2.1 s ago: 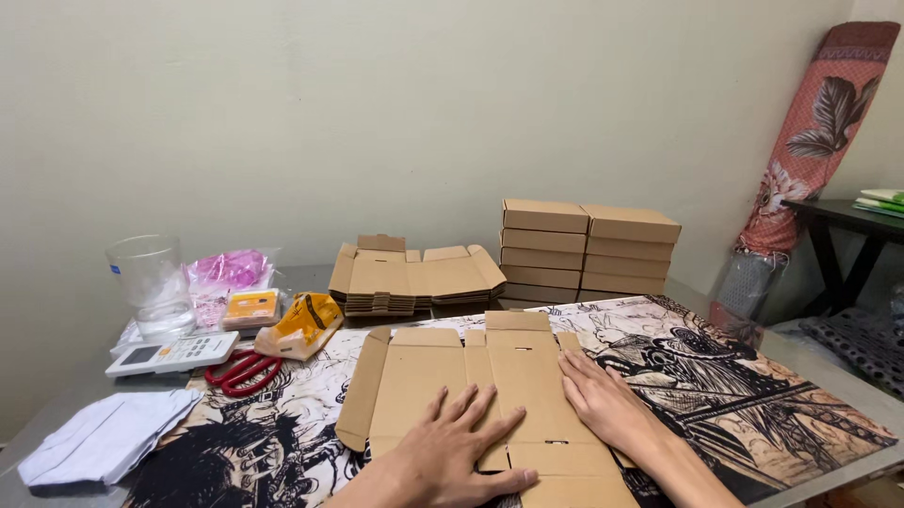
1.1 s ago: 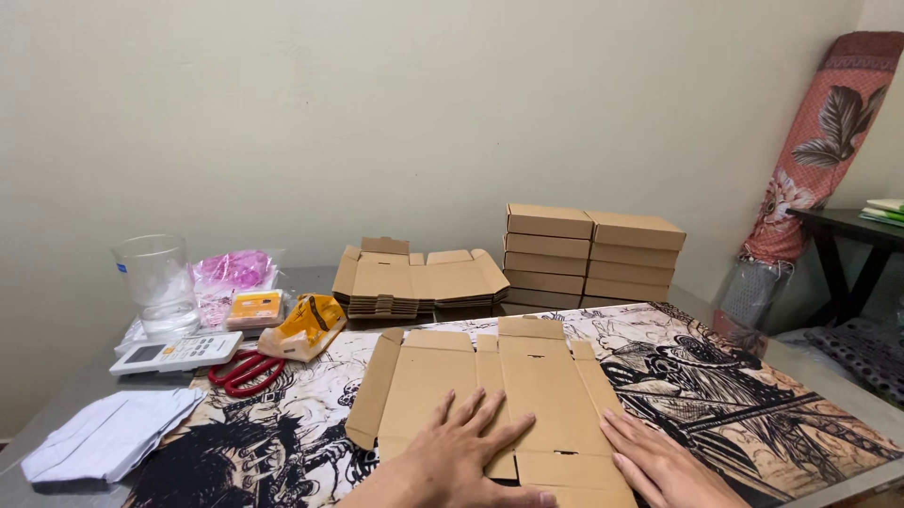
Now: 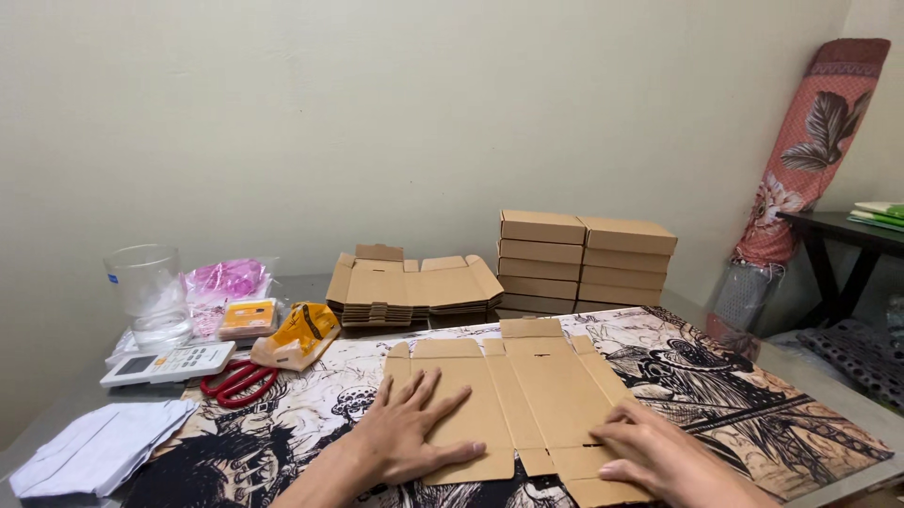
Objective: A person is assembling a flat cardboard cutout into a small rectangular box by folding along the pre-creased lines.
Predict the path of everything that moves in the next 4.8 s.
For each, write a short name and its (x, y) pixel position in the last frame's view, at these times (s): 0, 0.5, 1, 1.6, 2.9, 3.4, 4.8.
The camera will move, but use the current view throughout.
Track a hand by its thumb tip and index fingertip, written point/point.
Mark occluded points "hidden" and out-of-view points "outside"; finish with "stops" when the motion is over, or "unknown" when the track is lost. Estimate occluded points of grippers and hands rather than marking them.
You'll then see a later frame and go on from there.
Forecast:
flat brown cardboard box cutout: (511, 404) (513, 402) (534, 409) (535, 411) (515, 423) (509, 424) (479, 426)
left hand: (482, 446)/(471, 383) (487, 446)/(474, 385) (482, 429)/(484, 392) (458, 397)/(445, 366) (434, 382)/(427, 366) (437, 384)/(425, 356) (447, 391)/(444, 365)
right hand: (595, 472)/(588, 436) (558, 480)/(531, 431) (492, 464)/(482, 404) (498, 460)/(479, 364) (440, 402)/(449, 366) (478, 404)/(482, 371) (507, 398)/(510, 367)

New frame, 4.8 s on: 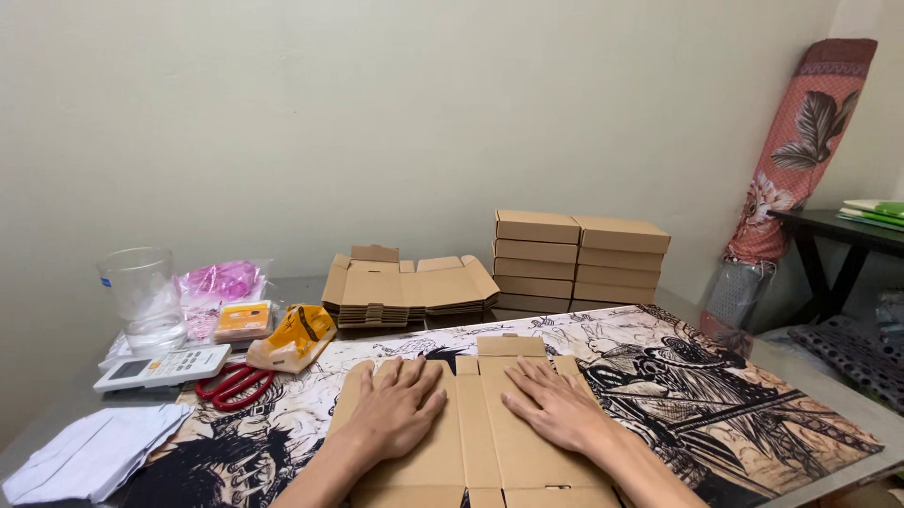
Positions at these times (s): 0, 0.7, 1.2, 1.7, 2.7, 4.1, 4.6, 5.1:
flat brown cardboard box cutout: (476, 426) (475, 426) (475, 426) (475, 425) (481, 423) (485, 414) (512, 403) (520, 409)
left hand: (444, 392)/(441, 366) (444, 392)/(441, 366) (444, 392)/(441, 366) (530, 468)/(500, 394) (532, 461)/(504, 388) (529, 464)/(511, 400) (451, 400)/(427, 361) (413, 381)/(394, 329)
right hand: (504, 398)/(507, 367) (546, 395)/(548, 365) (560, 390)/(557, 379) (555, 390)/(558, 386) (546, 446)/(559, 398) (539, 450)/(536, 399) (573, 433)/(584, 387) (636, 414)/(644, 368)

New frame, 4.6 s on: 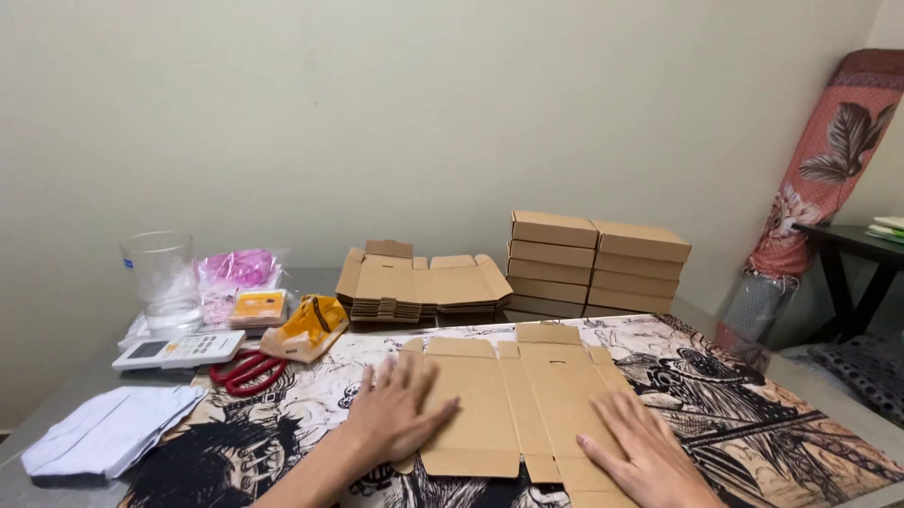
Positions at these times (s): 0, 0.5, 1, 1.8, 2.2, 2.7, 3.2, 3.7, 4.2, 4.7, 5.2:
flat brown cardboard box cutout: (520, 405) (527, 411) (574, 303) (542, 413) (528, 396) (528, 397) (529, 398) (529, 399) (528, 399) (538, 397) (573, 399)
left hand: (459, 398)/(436, 358) (422, 377)/(405, 323) (408, 280)/(413, 262) (515, 479)/(517, 413) (512, 464)/(504, 402) (511, 466)/(504, 404) (551, 499)/(562, 445) outside/(587, 478) outside/(594, 473) (539, 497)/(538, 471) (493, 463)/(482, 458)
right hand: (581, 439)/(594, 393) (646, 424)/(657, 378) (743, 350)/(724, 324) (629, 409)/(624, 390) (668, 453)/(653, 438) (655, 452)/(647, 453) (642, 467)/(634, 457) (627, 473)/(628, 458) (585, 468)/(589, 450) (594, 474)/(598, 456) (616, 450)/(617, 464)

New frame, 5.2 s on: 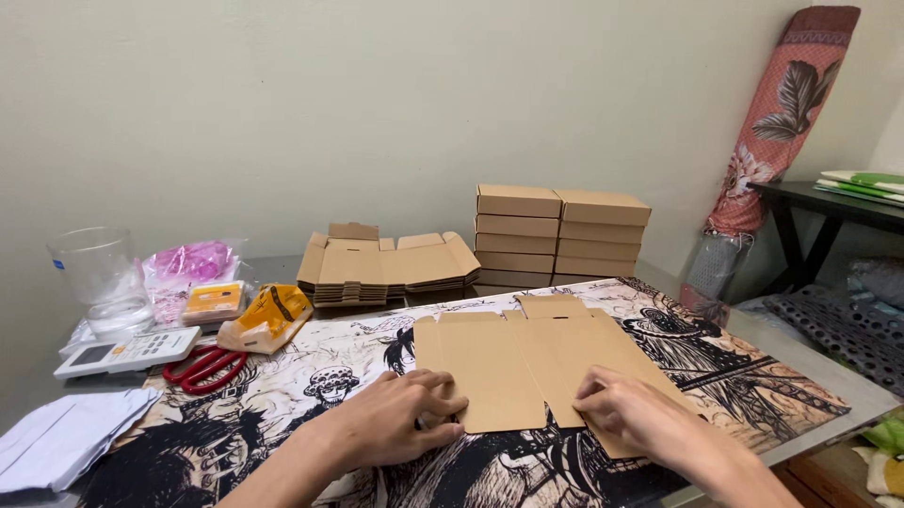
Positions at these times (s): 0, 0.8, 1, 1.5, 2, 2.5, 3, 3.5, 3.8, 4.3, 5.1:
flat brown cardboard box cutout: (538, 363) (536, 363) (533, 363) (535, 361) (541, 368) (537, 380) (540, 381) (537, 383) (537, 389) (536, 389) (503, 392)
left hand: (460, 431)/(451, 428) (445, 426)/(459, 402) (445, 424)/(423, 428) (445, 427)/(446, 423) (469, 444)/(475, 459) (445, 408)/(434, 380) (427, 388)/(437, 372) (432, 384)/(421, 395) (440, 400)/(431, 371) (444, 399)/(424, 362) (432, 380)/(403, 343)
right hand: (582, 407)/(583, 420) (549, 413)/(541, 418) (536, 411)/(542, 421) (500, 420)/(486, 414) (500, 444)/(498, 446) (473, 461)/(468, 458) (459, 401)/(437, 388) (468, 378)/(437, 356) (454, 390)/(427, 351) (465, 368)/(451, 349) (482, 367)/(466, 349)

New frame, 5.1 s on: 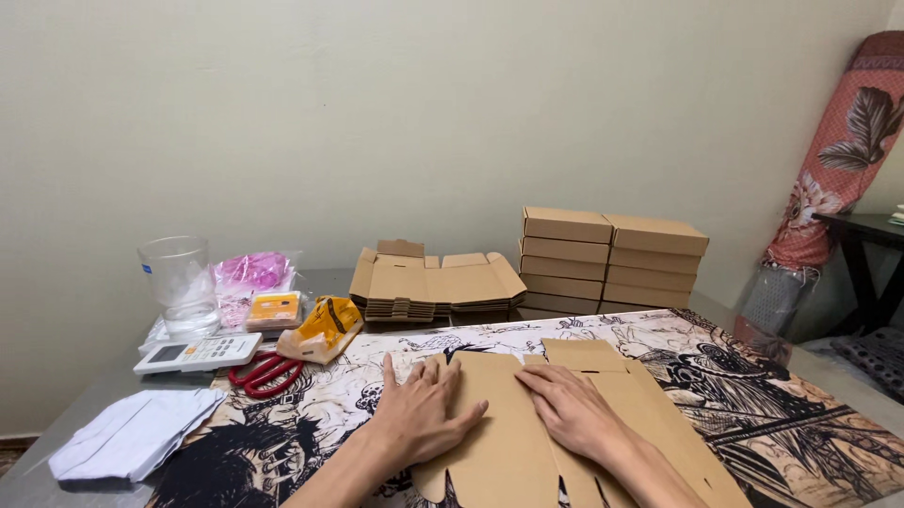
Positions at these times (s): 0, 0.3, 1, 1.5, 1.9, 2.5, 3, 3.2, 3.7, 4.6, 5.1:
flat brown cardboard box cutout: (557, 421) (549, 419) (550, 421) (551, 424) (553, 425) (489, 444) (489, 442) stops
left hand: (487, 403)/(456, 362) (486, 405)/(456, 362) (488, 407)/(457, 363) (487, 410)/(457, 370) (487, 409)/(458, 366) (504, 424)/(493, 381) (502, 419)/(489, 380) (514, 433)/(489, 381) (521, 443)/(487, 381) (504, 393)/(503, 381) (505, 392)/(507, 383)
right hand: (534, 393)/(517, 373) (531, 394)/(515, 364) (536, 425)/(522, 365) (553, 479)/(518, 374) (579, 486)/(546, 376) outside/(497, 394) (503, 418)/(494, 391) (508, 409)/(502, 379) (501, 391)/(496, 366) (526, 383)/(531, 374) (542, 382)/(539, 369)

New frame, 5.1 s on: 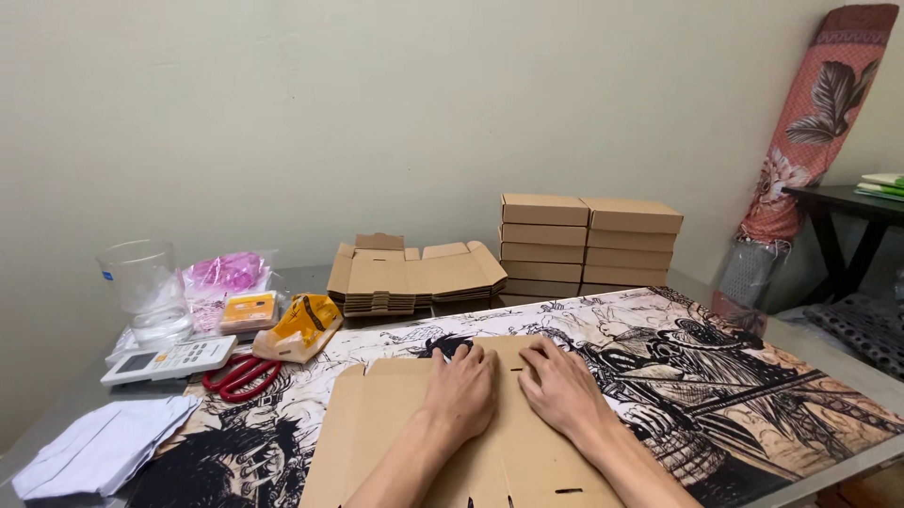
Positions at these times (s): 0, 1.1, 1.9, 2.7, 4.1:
flat brown cardboard box cutout: (477, 428) (478, 427) (480, 425) (478, 423) (480, 405)
left hand: (486, 381)/(488, 371) (509, 371)/(495, 386) (522, 377)/(503, 391) (536, 391)/(508, 363) (520, 384)/(503, 356)
right hand: (522, 368)/(520, 355) (525, 367)/(534, 378) (556, 373)/(557, 380) (566, 376)/(565, 381) (583, 416)/(579, 390)

